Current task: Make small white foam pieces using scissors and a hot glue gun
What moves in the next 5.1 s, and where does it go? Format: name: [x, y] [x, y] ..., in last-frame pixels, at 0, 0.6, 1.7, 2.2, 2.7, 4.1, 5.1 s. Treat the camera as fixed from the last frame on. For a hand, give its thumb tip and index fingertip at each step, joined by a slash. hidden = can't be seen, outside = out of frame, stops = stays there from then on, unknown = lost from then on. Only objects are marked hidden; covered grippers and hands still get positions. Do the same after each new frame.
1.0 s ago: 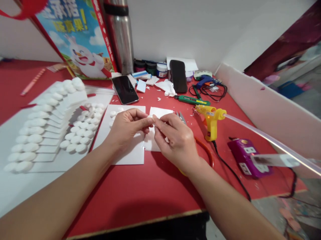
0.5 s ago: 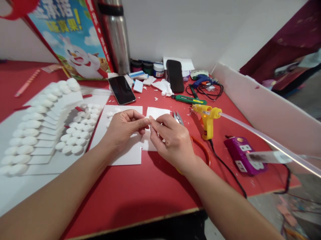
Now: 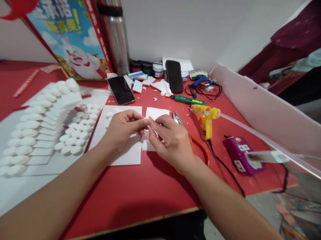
small round white foam piece: [148, 122] [149, 122] [153, 118] [153, 122] [152, 123] [149, 120] [158, 124]
scissors with yellow and red handles: [185, 137] [185, 137] [185, 137] [185, 137] [185, 137] [181, 139] [188, 155]
left hand: [153, 121]/[145, 123] [152, 120]/[145, 123] [157, 126]/[156, 113] [155, 124]/[157, 117] [157, 127]/[161, 125] [151, 118]/[151, 119] [156, 126]/[155, 121]
right hand: [152, 128]/[147, 125] [152, 128]/[147, 125] [152, 121]/[159, 123] [156, 119]/[161, 121] [152, 121]/[160, 125] [176, 143]/[184, 139] [170, 170]/[182, 141]

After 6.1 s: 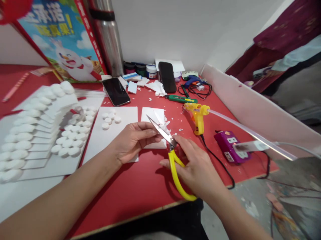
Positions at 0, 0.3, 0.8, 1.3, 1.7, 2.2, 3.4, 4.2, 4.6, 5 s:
small round white foam piece: [160, 129] [162, 129] [159, 125] [155, 126] [155, 124] [155, 124] [154, 128] [157, 127] [151, 120] [145, 118]
scissors with yellow and red handles: [174, 151] [184, 150] [181, 139] [180, 135] [173, 133] [185, 137] [176, 150] [178, 133] [173, 138] [173, 138]
left hand: [161, 132]/[159, 129] [163, 132]/[161, 127] [158, 128]/[159, 120] [155, 125]/[160, 121] [153, 127]/[156, 119] [153, 127]/[157, 119] [155, 131]/[155, 123] [159, 130]/[155, 122] [155, 125]/[149, 109] [146, 122]/[147, 105]
right hand: [162, 158]/[172, 137] [174, 150]/[178, 141] [178, 141]/[182, 132] [177, 138]/[183, 135] [174, 143]/[178, 134] [179, 145]/[183, 130] [163, 156]/[172, 138] [177, 134]/[183, 132] [165, 115]/[165, 124] [149, 115]/[151, 118]

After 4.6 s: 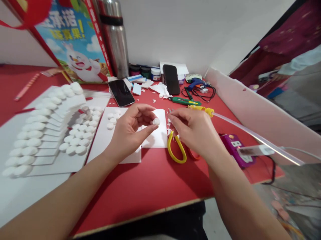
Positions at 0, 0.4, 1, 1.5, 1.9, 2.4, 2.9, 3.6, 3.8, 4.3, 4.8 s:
small round white foam piece: [156, 122] [150, 119] [155, 126] [160, 136] [155, 134] [156, 131] [152, 123] [154, 121] stops
left hand: [160, 127]/[154, 111] [150, 124]/[152, 107] [158, 131]/[158, 116] [163, 139]/[162, 123] [155, 137]/[162, 122] [156, 134]/[162, 116] [152, 126]/[156, 103] [155, 120]/[154, 119] [153, 121]/[154, 122] [155, 124]/[157, 116] [155, 121]/[155, 114]
right hand: [169, 117]/[169, 125] [154, 117]/[155, 120] [150, 122]/[156, 114] [155, 121]/[158, 124] [157, 120]/[158, 125] [165, 113]/[160, 114] [156, 115]/[158, 124] [150, 120]/[156, 121] [149, 121]/[155, 123] [151, 120]/[155, 121] [158, 115]/[157, 119]

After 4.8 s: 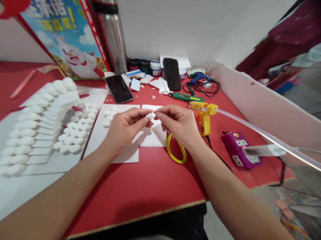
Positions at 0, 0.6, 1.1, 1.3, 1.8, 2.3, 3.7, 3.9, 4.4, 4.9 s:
left hand: [152, 118]/[153, 111] [156, 121]/[156, 116] [152, 122]/[154, 116] [153, 119]/[154, 116] [152, 119]/[155, 119] [155, 120]/[153, 115] [154, 120]/[150, 119] [154, 118]/[150, 114] [151, 119]/[149, 118] [151, 120]/[147, 120]
right hand: [156, 112]/[155, 116] [156, 121]/[150, 123] [152, 117]/[154, 120] [149, 119]/[154, 120] [147, 124]/[154, 121] [156, 114]/[157, 117] [150, 120]/[153, 119] [154, 117]/[153, 115] [151, 120]/[149, 119] [155, 122]/[147, 123]

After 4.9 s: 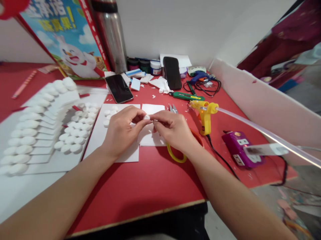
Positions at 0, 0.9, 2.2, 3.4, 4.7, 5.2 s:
left hand: [151, 120]/[147, 119] [150, 116]/[145, 116] [149, 117]/[148, 115] [153, 120]/[155, 117] [153, 120]/[150, 116] [152, 123]/[159, 120]
right hand: [155, 121]/[147, 122] [154, 116]/[156, 118] [148, 122]/[150, 115] [147, 122]/[156, 121] [146, 121]/[151, 121] [147, 123]/[153, 125]

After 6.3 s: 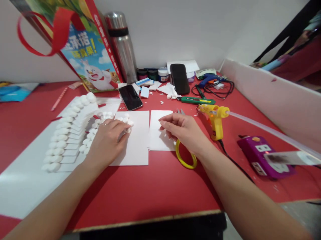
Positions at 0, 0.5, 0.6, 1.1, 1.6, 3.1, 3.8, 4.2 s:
small white paper sheet: [162, 131] [162, 131] [162, 131] [162, 131] [162, 131] [167, 130] stops
left hand: [130, 131]/[134, 129] [128, 127]/[130, 127] [130, 126]/[130, 125] [159, 122]/[169, 92] [159, 125]/[160, 107] [148, 114]/[147, 116] [157, 122]/[158, 119] [153, 118]/[152, 119]
right hand: [160, 122]/[160, 123] [162, 121]/[162, 123] [161, 123]/[162, 126] [158, 142]/[159, 142] [162, 134]/[165, 139] [172, 112]/[172, 116] [165, 120]/[167, 126] [164, 124]/[161, 116]

